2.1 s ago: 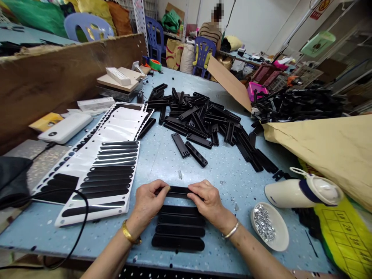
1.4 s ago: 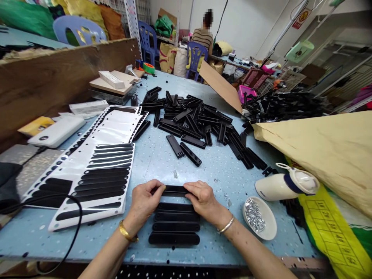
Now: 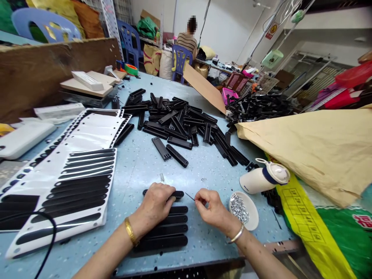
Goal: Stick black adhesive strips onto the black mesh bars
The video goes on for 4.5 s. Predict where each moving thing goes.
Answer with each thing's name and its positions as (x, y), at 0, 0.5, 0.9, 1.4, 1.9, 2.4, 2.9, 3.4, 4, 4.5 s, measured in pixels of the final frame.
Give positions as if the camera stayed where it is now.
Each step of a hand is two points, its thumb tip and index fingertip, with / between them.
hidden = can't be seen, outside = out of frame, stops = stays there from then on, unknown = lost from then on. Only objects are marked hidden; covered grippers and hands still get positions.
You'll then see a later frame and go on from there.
thin black pick tool: (191, 198) (190, 196) (187, 198) (186, 199) (200, 193) hidden hidden hidden hidden hidden
left hand: (173, 196)/(175, 197) (173, 197)/(176, 197) (172, 197)/(176, 197) (173, 197)/(178, 194) (174, 197)/(178, 195) (160, 199)/(170, 193) (156, 198)/(162, 200) stops
right hand: (198, 201)/(197, 206) (195, 198)/(193, 204) (189, 201)/(185, 205) (192, 200)/(188, 208) (197, 192)/(193, 193) (183, 194)/(183, 200) (181, 195)/(183, 201) (184, 193)/(187, 198) stops

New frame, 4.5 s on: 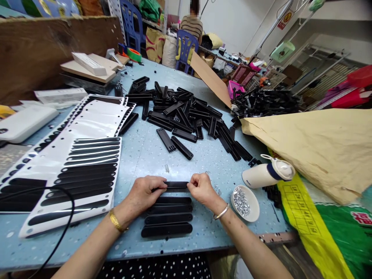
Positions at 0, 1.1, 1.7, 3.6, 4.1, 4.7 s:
batch of covered black bars: (168, 218) (168, 218) (168, 218) hidden (125, 253) hidden
right hand: (189, 185)/(191, 189) (188, 183)/(193, 188) (185, 186)/(185, 194) unknown

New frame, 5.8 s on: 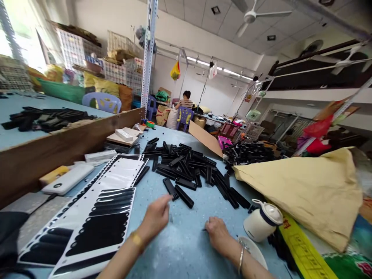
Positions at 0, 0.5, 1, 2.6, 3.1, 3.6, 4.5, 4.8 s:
thin black pick tool: (205, 229) (230, 227) stops
black mesh bar: (170, 188) (170, 192) (171, 193) (181, 229) (184, 241) (181, 269) (177, 258) (175, 253)
black mesh bar: (184, 196) (184, 196) (184, 196) (184, 196) (188, 228) (185, 256) (180, 248) (178, 244)
black mesh bar: hidden hidden hidden hidden hidden hidden (182, 176) (181, 187)
left hand: (169, 209)/(173, 203) (170, 190)/(172, 183) (170, 189)/(172, 182) (160, 216)/(163, 217) (175, 230)/(172, 231) (168, 234)/(169, 225) (174, 176)/(173, 173) (172, 189)/(174, 186)
right hand: (216, 231)/(208, 231) (176, 225)/(171, 214) (194, 235)/(191, 239) (201, 214)/(197, 216) unknown

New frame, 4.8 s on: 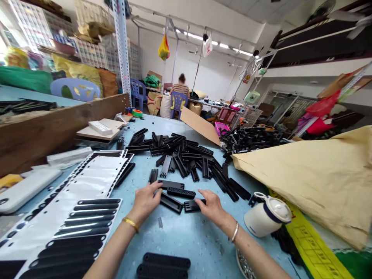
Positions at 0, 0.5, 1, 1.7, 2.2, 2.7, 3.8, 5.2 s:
black mesh bar: (162, 273) (162, 273) (162, 273) (162, 273) (162, 273) (162, 273) outside outside
black mesh bar: (167, 260) (167, 260) (167, 260) (167, 260) (167, 260) (167, 260) (163, 274) (166, 277)
black mesh bar: (170, 203) (168, 209) (174, 227) (161, 242) (170, 235) (171, 243) (165, 261) (168, 264)
black mesh bar: (181, 193) (177, 191) (186, 208) (179, 220) (177, 216) (175, 221) (167, 249) (170, 252)
black mesh bar: (195, 205) (200, 208) (200, 208) (200, 208) (200, 208) (200, 208) (200, 208) (179, 225)
left hand: (160, 189)/(163, 185) (161, 210)/(167, 211) (167, 230)/(169, 237) (155, 240)/(159, 224) (157, 230)/(161, 236) (158, 240)/(165, 241) (149, 239)/(156, 234) (161, 206)/(158, 200)
right hand: (198, 199)/(197, 191) (189, 196)/(188, 194) (191, 214)/(193, 216) (189, 228)/(189, 224) (184, 223)/(183, 219) (180, 247)/(182, 246) (189, 241)/(181, 243) (189, 224)/(189, 219)

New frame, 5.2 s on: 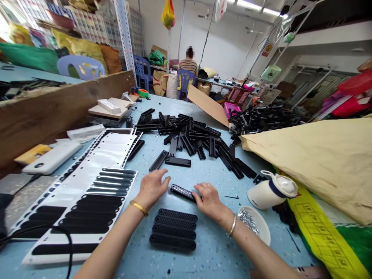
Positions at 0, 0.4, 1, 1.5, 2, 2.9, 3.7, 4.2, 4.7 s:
black mesh bar: (173, 243) (173, 243) (173, 243) (173, 243) (173, 243) (173, 243) (173, 243) (172, 259) (176, 241)
black mesh bar: (174, 232) (174, 232) (174, 232) (174, 232) (174, 232) (174, 232) (174, 232) (174, 246) (176, 231)
black mesh bar: (176, 223) (176, 223) (176, 223) (176, 223) (176, 223) (176, 223) (176, 223) (175, 237) (176, 223)
black mesh bar: (177, 215) (177, 215) (177, 215) (177, 215) (177, 215) (177, 215) (177, 215) (176, 227) (177, 215)
black mesh bar: (184, 193) (183, 200) (178, 204) (178, 204) (178, 204) (178, 204) (178, 204) (177, 218) (177, 207)
black mesh bar: (159, 161) (159, 161) (159, 161) (162, 162) (179, 181) hidden (179, 200) (178, 213) (178, 202)
black mesh bar: (178, 161) (178, 161) (178, 161) (178, 161) (178, 161) (177, 162) (181, 170) stops
left hand: (167, 177)/(165, 173) (173, 191)/(170, 197) (161, 180)/(159, 182) (157, 175)/(159, 166) (167, 188)/(175, 176) (168, 155)/(165, 157) (165, 188)/(170, 189) (158, 220)/(162, 205) (162, 209)/(164, 198)
right hand: (194, 193)/(193, 190) (190, 205)/(196, 202) (200, 193)/(200, 204) (197, 192)/(195, 199) (191, 171)/(188, 176) (189, 156)/(190, 160) (203, 184)/(195, 189) (205, 213)/(195, 206) (205, 204)/(192, 199)

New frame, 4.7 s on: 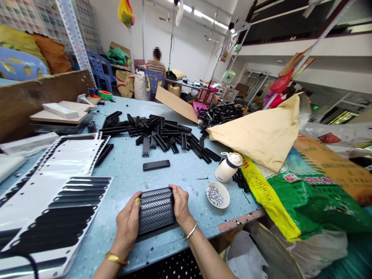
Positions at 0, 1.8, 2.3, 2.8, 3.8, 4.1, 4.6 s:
pinch of small silver washers: hidden hidden hidden (217, 194) (156, 210) (157, 210) (154, 210)
right hand: (178, 187)/(168, 187) (214, 195)/(218, 190) unknown

